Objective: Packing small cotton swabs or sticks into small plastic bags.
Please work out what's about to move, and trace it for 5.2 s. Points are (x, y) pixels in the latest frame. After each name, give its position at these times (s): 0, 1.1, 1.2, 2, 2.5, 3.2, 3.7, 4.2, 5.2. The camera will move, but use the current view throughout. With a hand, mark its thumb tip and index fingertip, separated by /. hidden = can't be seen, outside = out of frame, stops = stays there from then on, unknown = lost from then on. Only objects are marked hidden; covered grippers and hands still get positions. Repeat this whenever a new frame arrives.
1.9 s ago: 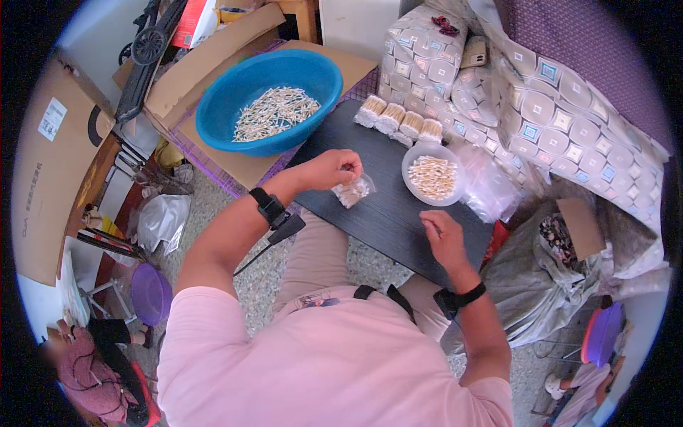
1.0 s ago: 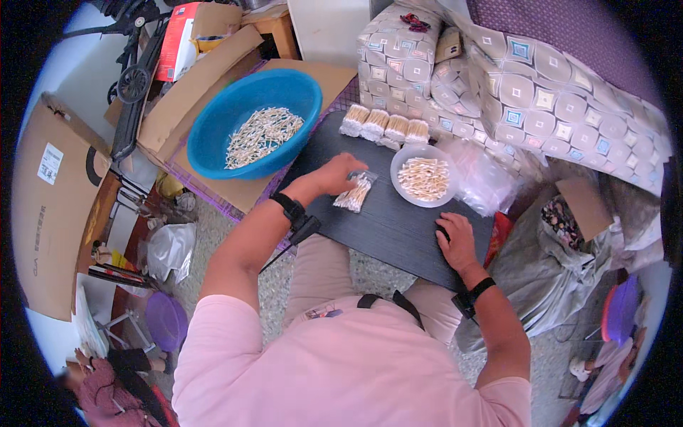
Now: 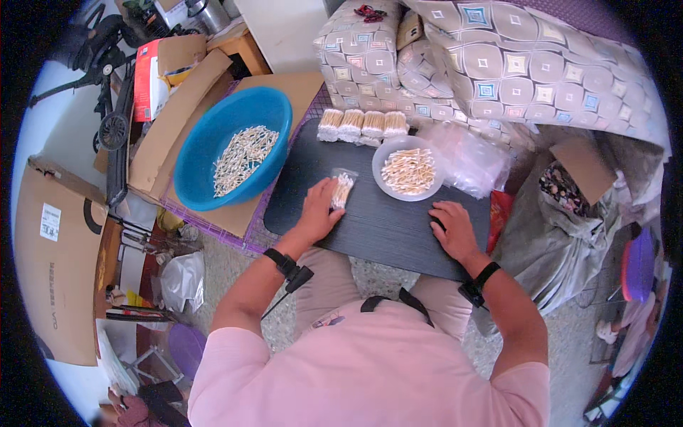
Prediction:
small clear bag of cotton swabs: (341, 189) (329, 166) stops
wooden cotton swab: hidden hidden hidden (400, 161) (376, 160) (372, 202) (376, 204) (386, 210) (367, 194)
left hand: (340, 212)/(335, 180) (401, 165)/(395, 161) (400, 165)/(395, 161) (400, 165)/(396, 164) (376, 158)/(376, 157) (371, 198)/(372, 197) (373, 203)/(372, 202) (377, 210)/(376, 210) (373, 196)/(376, 198)
right hand: (435, 226)/(435, 213) (434, 226)/(434, 213) (434, 226)/(434, 213) (434, 225)/(433, 213) (435, 224)/(434, 211) (382, 221)/(385, 210) (381, 218)/(383, 213) (392, 211)/(393, 209) (398, 218)/(392, 214)

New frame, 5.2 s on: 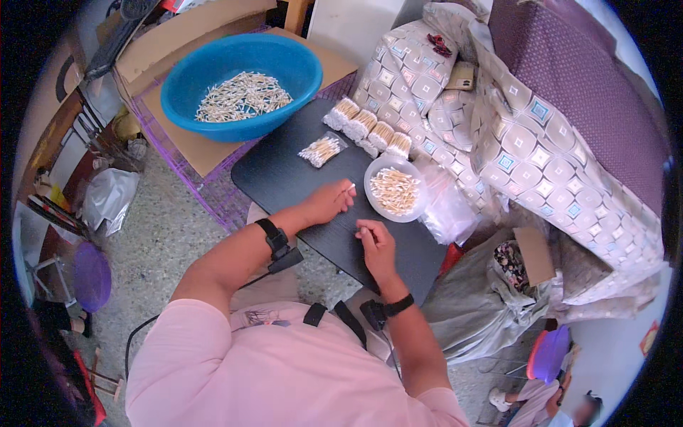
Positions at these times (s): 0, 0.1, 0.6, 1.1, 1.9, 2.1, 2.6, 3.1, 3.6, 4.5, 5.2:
wooden cotton swab: hidden hidden hidden (413, 185) (409, 177) (405, 197) (390, 212) (350, 214) (348, 213) (355, 211) (355, 211)
left hand: (350, 197)/(351, 200) (347, 186)/(347, 188) (348, 189)/(349, 187) (348, 192)/(348, 190) (349, 193)/(349, 190) (347, 191)/(347, 189) (348, 190)/(346, 188) (349, 190)/(347, 188) (345, 184)/(346, 181) (349, 203)/(338, 203) (351, 210)/(340, 207)
right hand: (367, 228)/(362, 222) (377, 228)/(373, 222) (411, 191)/(414, 179) (409, 189)/(410, 175) (408, 179)/(409, 175) (409, 197)/(408, 196) (393, 216)/(392, 215) (358, 220)/(358, 217) stops

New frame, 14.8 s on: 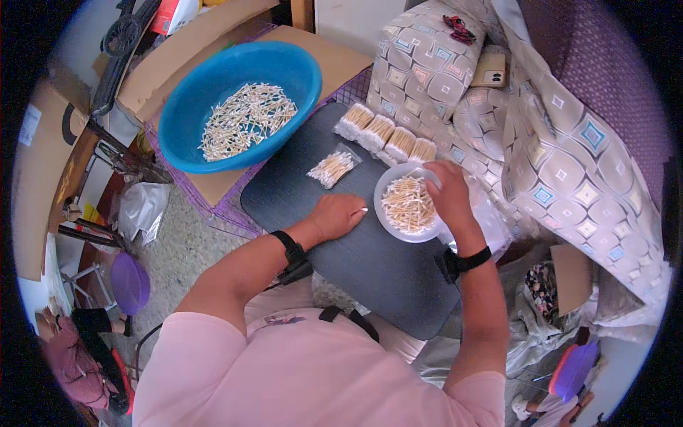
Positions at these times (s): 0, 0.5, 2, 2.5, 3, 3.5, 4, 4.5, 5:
wooden cotton swab: hidden (413, 171) (376, 235) (377, 240) (370, 239) (367, 235) (366, 236) (351, 220) hidden
right hand: (430, 181)/(430, 168) (417, 172)/(416, 164) (388, 249)/(389, 246) (387, 248)/(389, 246) (368, 245)/(369, 241) (363, 245)/(367, 243) (358, 249)/(364, 244) stops

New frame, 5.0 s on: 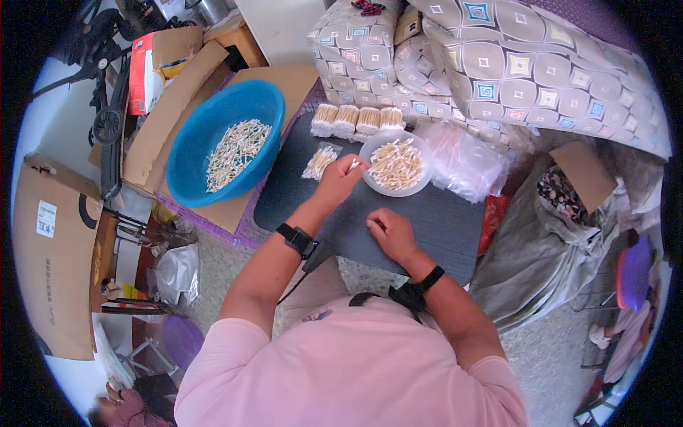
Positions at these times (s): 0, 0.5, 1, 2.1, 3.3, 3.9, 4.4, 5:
wooden cotton swab: hidden (394, 151) (378, 139) (372, 209) (380, 212) (373, 209) stops
left hand: (363, 167)/(365, 169) (394, 155)/(388, 148) (386, 144)/(380, 144) (364, 198)/(372, 200) (370, 220)/(367, 220) (372, 206)/(373, 207) stops
right hand: (370, 224)/(372, 221) (368, 226)/(370, 224) (368, 225)/(369, 223) (374, 218)/(376, 214) (381, 210)/(381, 212) (373, 218)/(374, 214) stops

